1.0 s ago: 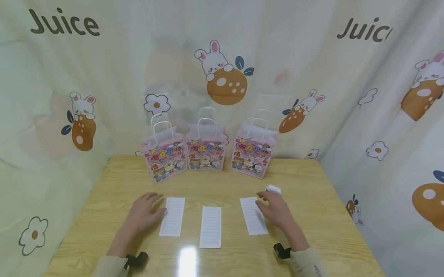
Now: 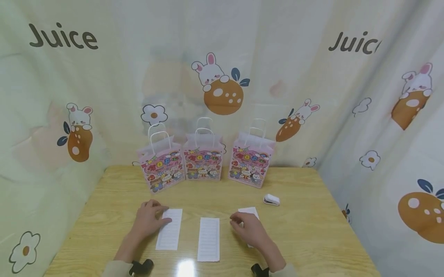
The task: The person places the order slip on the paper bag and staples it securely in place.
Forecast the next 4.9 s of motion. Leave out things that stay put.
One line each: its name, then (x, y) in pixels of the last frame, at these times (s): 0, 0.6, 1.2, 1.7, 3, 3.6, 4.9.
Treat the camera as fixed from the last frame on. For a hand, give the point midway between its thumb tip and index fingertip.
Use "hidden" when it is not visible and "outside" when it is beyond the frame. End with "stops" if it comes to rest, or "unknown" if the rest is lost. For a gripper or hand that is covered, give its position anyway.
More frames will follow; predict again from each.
white paper order slip: (169, 229) (164, 229) (168, 217) (166, 198) (164, 166) (164, 165) (164, 180)
pink cartoon paper bag: (163, 167) (163, 167) (163, 167) (163, 167) (163, 167) (165, 167) (164, 185)
left hand: (179, 211) (177, 211) (173, 197) (170, 185) (166, 157) (166, 154) (164, 167)
right hand: (237, 218) (234, 220) (230, 216) (225, 214) (225, 217) (236, 214) (276, 196)

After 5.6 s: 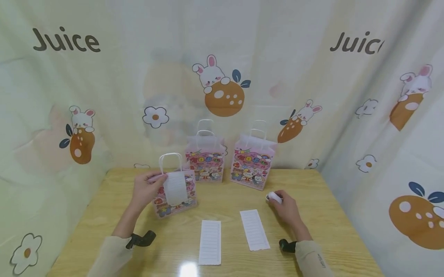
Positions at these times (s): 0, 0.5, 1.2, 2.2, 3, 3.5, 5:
small white stapler: (274, 198) (259, 191) (219, 172) (182, 167) (181, 171) stops
left hand: (176, 174) (181, 173) (183, 174) (183, 173) (183, 173) (185, 172) (187, 173)
right hand: (277, 194) (265, 184) (222, 170) (187, 168) (188, 173) (187, 173) (186, 179)

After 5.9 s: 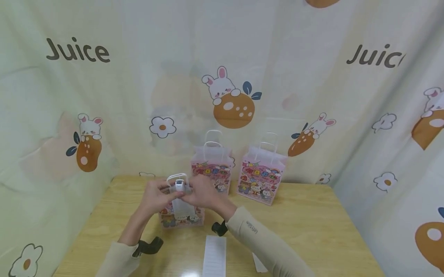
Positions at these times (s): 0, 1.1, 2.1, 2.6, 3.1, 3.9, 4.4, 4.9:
white paper order slip: (183, 206) (187, 211) (187, 203) (171, 190) (166, 182) (168, 179) stops
pink cartoon paper bag: (182, 208) (184, 213) (184, 207) (168, 194) (165, 186) (167, 183) stops
small white stapler: (180, 185) (182, 189) (211, 183) (240, 189) (269, 199) (293, 215) (297, 218) (299, 221)
left hand: (192, 186) (192, 190) (192, 187) (177, 175) (172, 167) (174, 164) (152, 162) (164, 188)
right hand: (189, 190) (189, 186) (218, 178) (246, 184) (274, 197) (299, 212) (304, 215) (305, 218)

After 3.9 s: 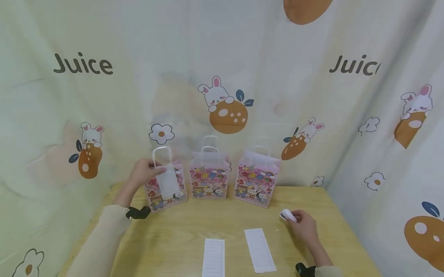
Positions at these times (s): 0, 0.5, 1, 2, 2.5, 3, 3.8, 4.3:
pink cartoon paper bag: (209, 178) (209, 178) (209, 178) (209, 178) (209, 178) (210, 178) (208, 185) (208, 190)
small white stapler: (289, 215) (293, 218) (294, 222) stops
left hand: (172, 168) (152, 167) (163, 191) (190, 204) (196, 178) (203, 167) (200, 179) (195, 193)
right hand: (294, 213) (299, 216) (300, 219) (254, 190) (241, 178) (240, 184) (233, 222) (234, 229)

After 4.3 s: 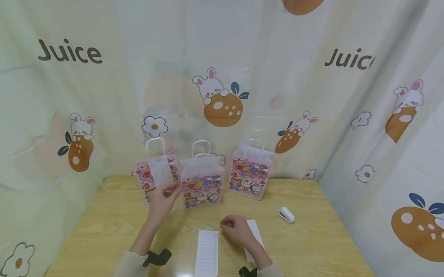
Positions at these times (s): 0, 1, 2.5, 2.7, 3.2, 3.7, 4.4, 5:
white paper order slip: (207, 253) (207, 255) (198, 197) (197, 190) (198, 187) (198, 193) (200, 197) (200, 199)
pink cartoon paper bag: (203, 184) (203, 184) (203, 184) (203, 183) (201, 184) (199, 193) (199, 198) (200, 200)
left hand: (190, 186) (212, 234) (201, 185) (201, 181) (200, 175) (199, 178) (200, 180) (202, 183)
right hand: (228, 222) (231, 224) (232, 171) (229, 167) (222, 164) (213, 174) (214, 180) (214, 181)

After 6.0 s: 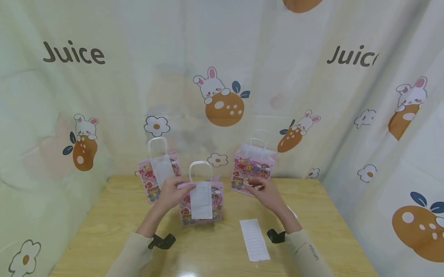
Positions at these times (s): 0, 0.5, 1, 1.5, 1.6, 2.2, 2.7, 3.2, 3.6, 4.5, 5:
small white stapler: (293, 213) (293, 213) (288, 211) (286, 206) (283, 205) (258, 193) (223, 183) (204, 178) (203, 180) stops
right hand: (253, 184) (286, 199) (291, 206) (291, 203) (287, 200) (259, 189) (226, 180) (207, 178) (206, 180) (208, 183) unknown

